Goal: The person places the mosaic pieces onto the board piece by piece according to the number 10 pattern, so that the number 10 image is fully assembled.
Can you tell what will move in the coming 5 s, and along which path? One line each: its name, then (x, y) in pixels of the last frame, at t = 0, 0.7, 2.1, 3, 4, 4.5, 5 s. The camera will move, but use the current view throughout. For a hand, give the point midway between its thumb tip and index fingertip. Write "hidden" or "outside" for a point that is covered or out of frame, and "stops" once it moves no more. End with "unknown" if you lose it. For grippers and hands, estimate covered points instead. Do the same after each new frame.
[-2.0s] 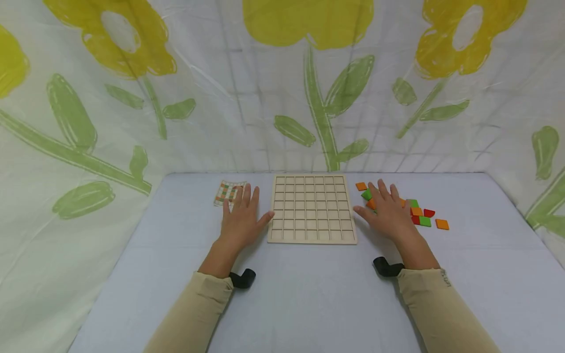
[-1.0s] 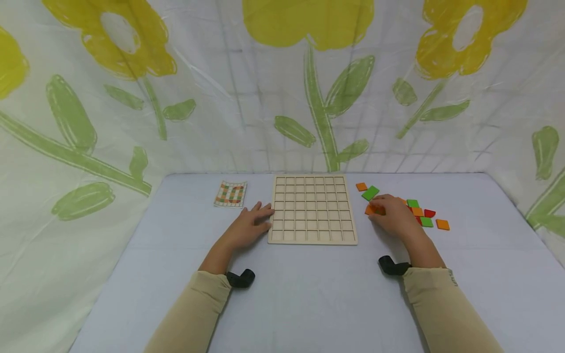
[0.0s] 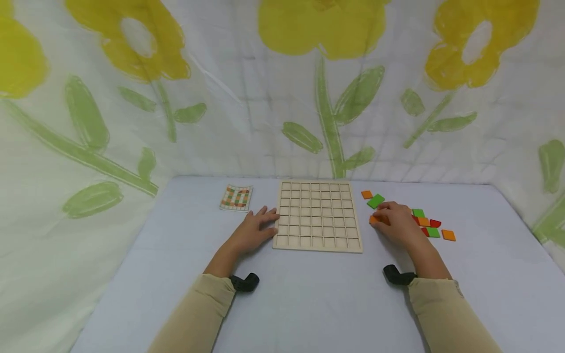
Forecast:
orange square tile: (374, 220) (332, 194) (325, 195) stops
green square tile: (373, 203) hidden hidden (370, 204) (365, 203) (339, 204) (336, 203)
right hand: (368, 220) (326, 193) (343, 188) (367, 206) (362, 203) (336, 203) (331, 203)

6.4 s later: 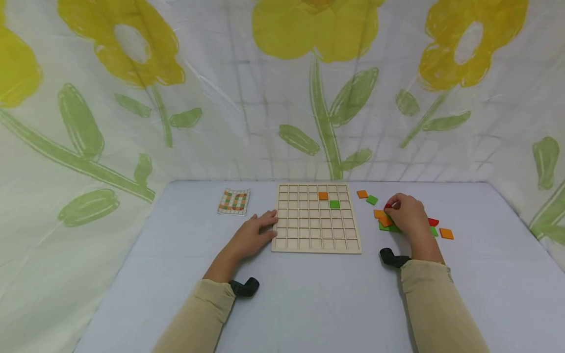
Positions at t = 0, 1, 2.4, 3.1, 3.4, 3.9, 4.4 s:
red quarter-circle tile: (391, 207) (369, 200) (332, 197) stops
orange square tile: (386, 221) (386, 221) (386, 221) (386, 221) (386, 221) (380, 218) (369, 212)
right hand: (383, 209) (367, 199) (329, 196) (349, 191) (370, 196) (372, 215) (366, 212)

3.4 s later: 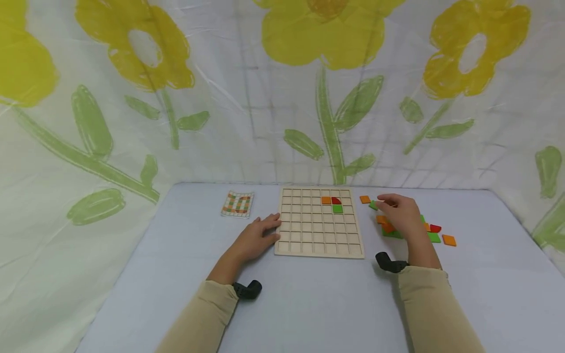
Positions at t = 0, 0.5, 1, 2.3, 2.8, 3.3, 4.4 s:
orange square tile: (388, 227) (383, 223) (372, 217) (341, 217) stops
right hand: (373, 200) (375, 220) (369, 216) (338, 217) (338, 217) (338, 218) (378, 212)

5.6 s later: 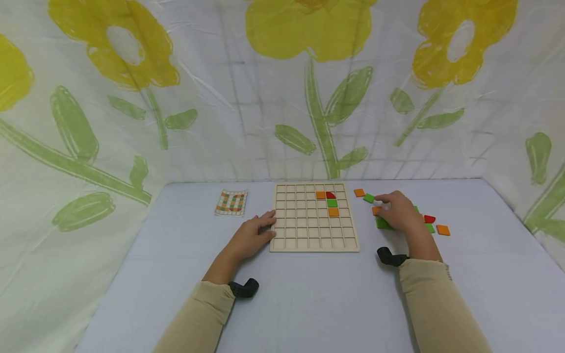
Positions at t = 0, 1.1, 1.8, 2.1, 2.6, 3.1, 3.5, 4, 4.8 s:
green square tile: (369, 198) (358, 210) (335, 221) stops
red quarter-circle tile: (408, 216) (408, 216) (408, 216) (408, 216) (408, 216) (408, 216) (406, 210) (400, 204) (335, 229)
right hand: (372, 205) (354, 213) (333, 222) (333, 222) (384, 205) (403, 213) (399, 213) (392, 208) (334, 228)

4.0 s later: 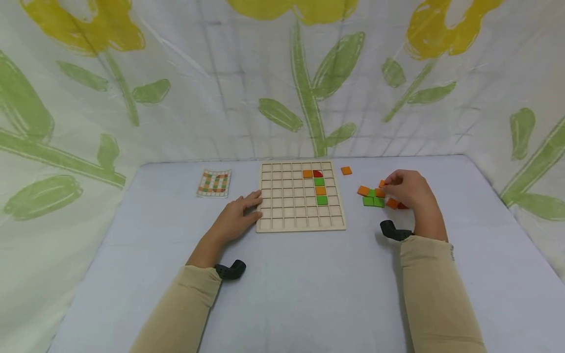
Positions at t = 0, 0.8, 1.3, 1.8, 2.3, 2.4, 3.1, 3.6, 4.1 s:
red quarter-circle tile: (388, 184) (323, 210) stops
orange square tile: (364, 190) (364, 190) (364, 190) (364, 190) (364, 190) (364, 190) (361, 190) (323, 201) (313, 211)
right hand: (379, 188) (322, 209) (320, 211) (319, 210) (352, 190) (359, 190) (358, 191) (321, 202) (309, 213)

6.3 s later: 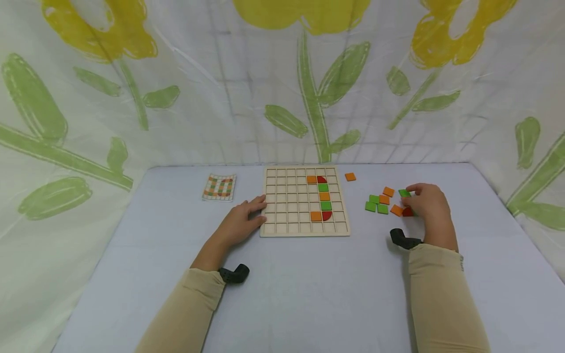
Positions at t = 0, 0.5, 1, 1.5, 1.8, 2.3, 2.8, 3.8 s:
red quarter-circle tile: (419, 202) (419, 202) (400, 202) (390, 199) (384, 198) (382, 200) (323, 207) (302, 216)
red quarter-circle tile: (407, 212) (407, 212) (393, 222) stops
green square tile: (417, 211) (417, 211) (400, 218) stops
orange square tile: (407, 201) (407, 201) (393, 197) (388, 193) stops
orange square tile: (384, 199) (384, 199) (382, 199) (380, 197) (374, 196) (369, 197) stops
green square tile: (373, 199) (373, 199) (372, 199) (369, 197) (365, 198) (360, 197) stops

